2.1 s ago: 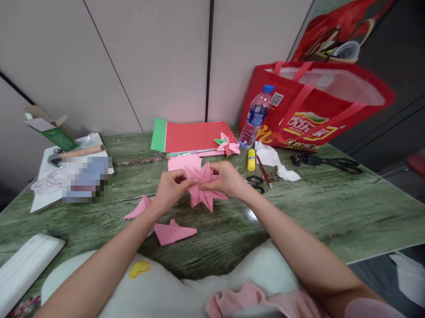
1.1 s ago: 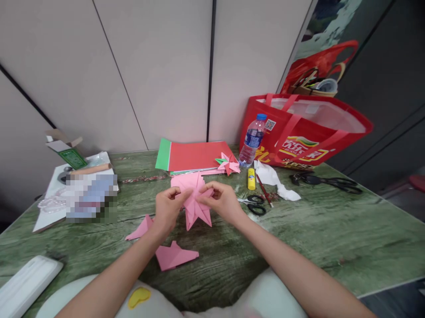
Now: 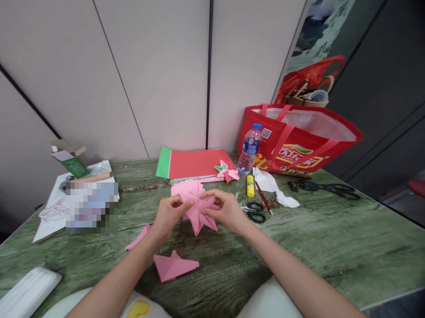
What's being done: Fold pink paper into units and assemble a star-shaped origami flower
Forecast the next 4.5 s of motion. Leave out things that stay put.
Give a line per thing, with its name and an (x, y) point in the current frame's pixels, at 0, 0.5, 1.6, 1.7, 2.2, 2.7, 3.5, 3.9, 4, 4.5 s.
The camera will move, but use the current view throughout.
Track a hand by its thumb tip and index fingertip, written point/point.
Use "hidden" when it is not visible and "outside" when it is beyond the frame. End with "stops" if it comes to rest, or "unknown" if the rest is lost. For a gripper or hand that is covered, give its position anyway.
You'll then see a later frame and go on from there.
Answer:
pink origami star: (199, 208) (198, 209) (200, 211) (200, 211) (200, 210) (201, 211) (203, 211) (204, 213) (204, 214) (201, 220)
left hand: (194, 200)/(189, 210) (195, 201)/(188, 197) (194, 204)/(183, 193) (192, 203)/(182, 192) (193, 202)/(184, 194) (193, 202)/(184, 194) (192, 202)/(191, 197) (192, 206)/(191, 207) stops
right hand: (203, 212)/(200, 199) (202, 212)/(198, 203) (203, 214)/(202, 208) (203, 213)/(201, 207) (204, 213)/(203, 207) (205, 213)/(202, 207) (207, 211)/(205, 206) (208, 214)/(206, 209) (208, 214)/(206, 209) (200, 221)/(203, 215)

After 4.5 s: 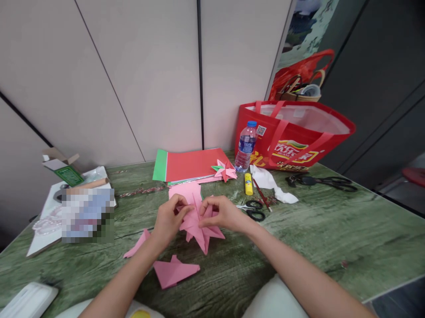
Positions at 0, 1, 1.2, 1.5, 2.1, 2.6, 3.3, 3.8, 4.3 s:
pink origami star: (200, 223) (201, 220) (199, 222) (201, 216) (199, 213) (196, 217) (196, 222) (195, 221) (196, 226)
left hand: (190, 207)/(186, 210) (196, 212)/(197, 217) (196, 210)/(193, 215) (193, 202)/(192, 200) (198, 210)/(195, 205) (196, 213)/(191, 204) (196, 216)/(192, 202) (196, 215)/(192, 209) (197, 220)/(197, 217)
right hand: (199, 224)/(202, 218) (200, 219)/(205, 218) (198, 221)/(207, 214) (200, 214)/(209, 198) (200, 207)/(206, 199) (202, 209)/(212, 199) (202, 212)/(204, 188) (202, 211)/(201, 200) (203, 222)/(199, 222)

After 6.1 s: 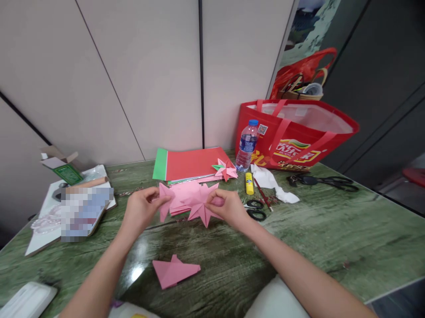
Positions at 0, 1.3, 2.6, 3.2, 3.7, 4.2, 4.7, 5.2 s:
pink origami star: (201, 203) (200, 206) (198, 213) (196, 213) (196, 214) (196, 216) (197, 216) (195, 220)
folded pink paper unit: (165, 200) (180, 211) (184, 211) hidden hidden hidden hidden hidden
left hand: (172, 199)/(164, 206) (186, 205)/(186, 207) (186, 206)/(184, 209) (186, 205)/(185, 206) (189, 207)/(185, 205) (190, 208)/(186, 208) (192, 208)/(185, 207) (193, 211)/(189, 201)
right hand: (207, 204)/(208, 205) (208, 208)/(220, 211) (206, 216)/(217, 218) (204, 217)/(218, 219) (206, 219)/(219, 219) (205, 219)/(218, 218) (204, 220)/(217, 220) (203, 223)/(213, 222)

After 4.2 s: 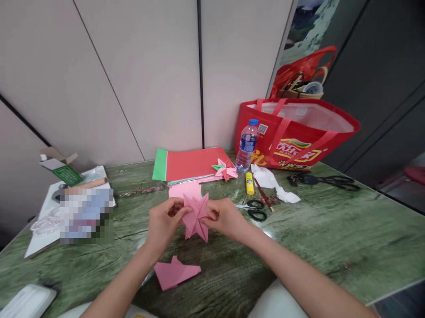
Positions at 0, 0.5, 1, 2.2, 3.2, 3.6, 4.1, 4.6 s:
pink origami star: (197, 216) (197, 217) (195, 220) (197, 225) (198, 226) (197, 230) stops
left hand: (191, 208)/(186, 209) (192, 209)/(185, 208) (193, 212)/(189, 201) (189, 213)/(193, 216) (183, 219)/(189, 218) (189, 216)/(187, 219) (192, 217)/(191, 216) (189, 220)/(195, 215)
right hand: (205, 220)/(219, 219) (204, 221)/(217, 220) (203, 224)/(213, 223) (205, 226)/(212, 226) (206, 228)/(215, 224) (206, 231)/(214, 225) stops

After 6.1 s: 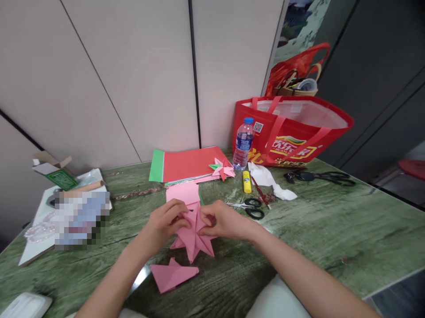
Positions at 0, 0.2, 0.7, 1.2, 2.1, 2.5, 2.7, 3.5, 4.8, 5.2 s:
pink origami star: (194, 232) (194, 232) (194, 233) (195, 237) (191, 239) (192, 238) (192, 238) (193, 217) (197, 204) (195, 207)
left hand: (186, 219)/(190, 216) (186, 218)/(190, 221) (186, 218)/(192, 218) (187, 221)/(192, 223) (192, 215)/(186, 226) (190, 215)/(187, 214) (190, 211)/(188, 202) (194, 215)/(189, 218) (194, 212)/(191, 201) (191, 211)/(191, 205)
right hand: (202, 233)/(212, 225) (203, 232)/(212, 226) (202, 234)/(212, 226) (205, 233)/(209, 230) (198, 239)/(190, 236) (199, 237)/(192, 234) (199, 236)/(193, 232) (196, 218)/(195, 214) (201, 205)/(201, 196) (200, 207)/(202, 195)

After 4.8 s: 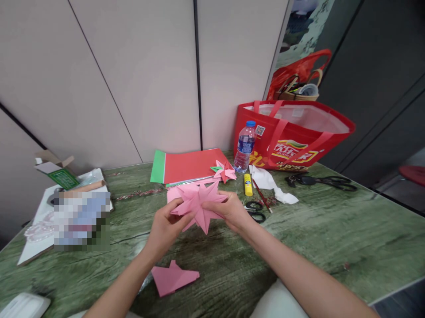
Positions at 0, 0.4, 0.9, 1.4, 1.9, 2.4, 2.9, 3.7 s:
pink origami star: (199, 206) (197, 209) (199, 215) (199, 222) (209, 200) (210, 198) stops
folded pink paper unit: (173, 278) (173, 278) (173, 278) (173, 278) (175, 278) (190, 236) (191, 236) (184, 234)
left hand: (196, 214)/(192, 203) (193, 213)/(192, 206) (196, 218)/(194, 215) (194, 214)/(191, 211) (172, 281)/(180, 261) (187, 238)/(188, 228) (184, 239)/(190, 234) (193, 225)/(186, 208)
right hand: (204, 206)/(203, 198) (202, 209)/(204, 197) (202, 215)/(203, 209) (202, 221)/(199, 213) (209, 200)/(207, 192) (209, 198)/(208, 191) (211, 196)/(211, 191) (211, 195)/(211, 189)

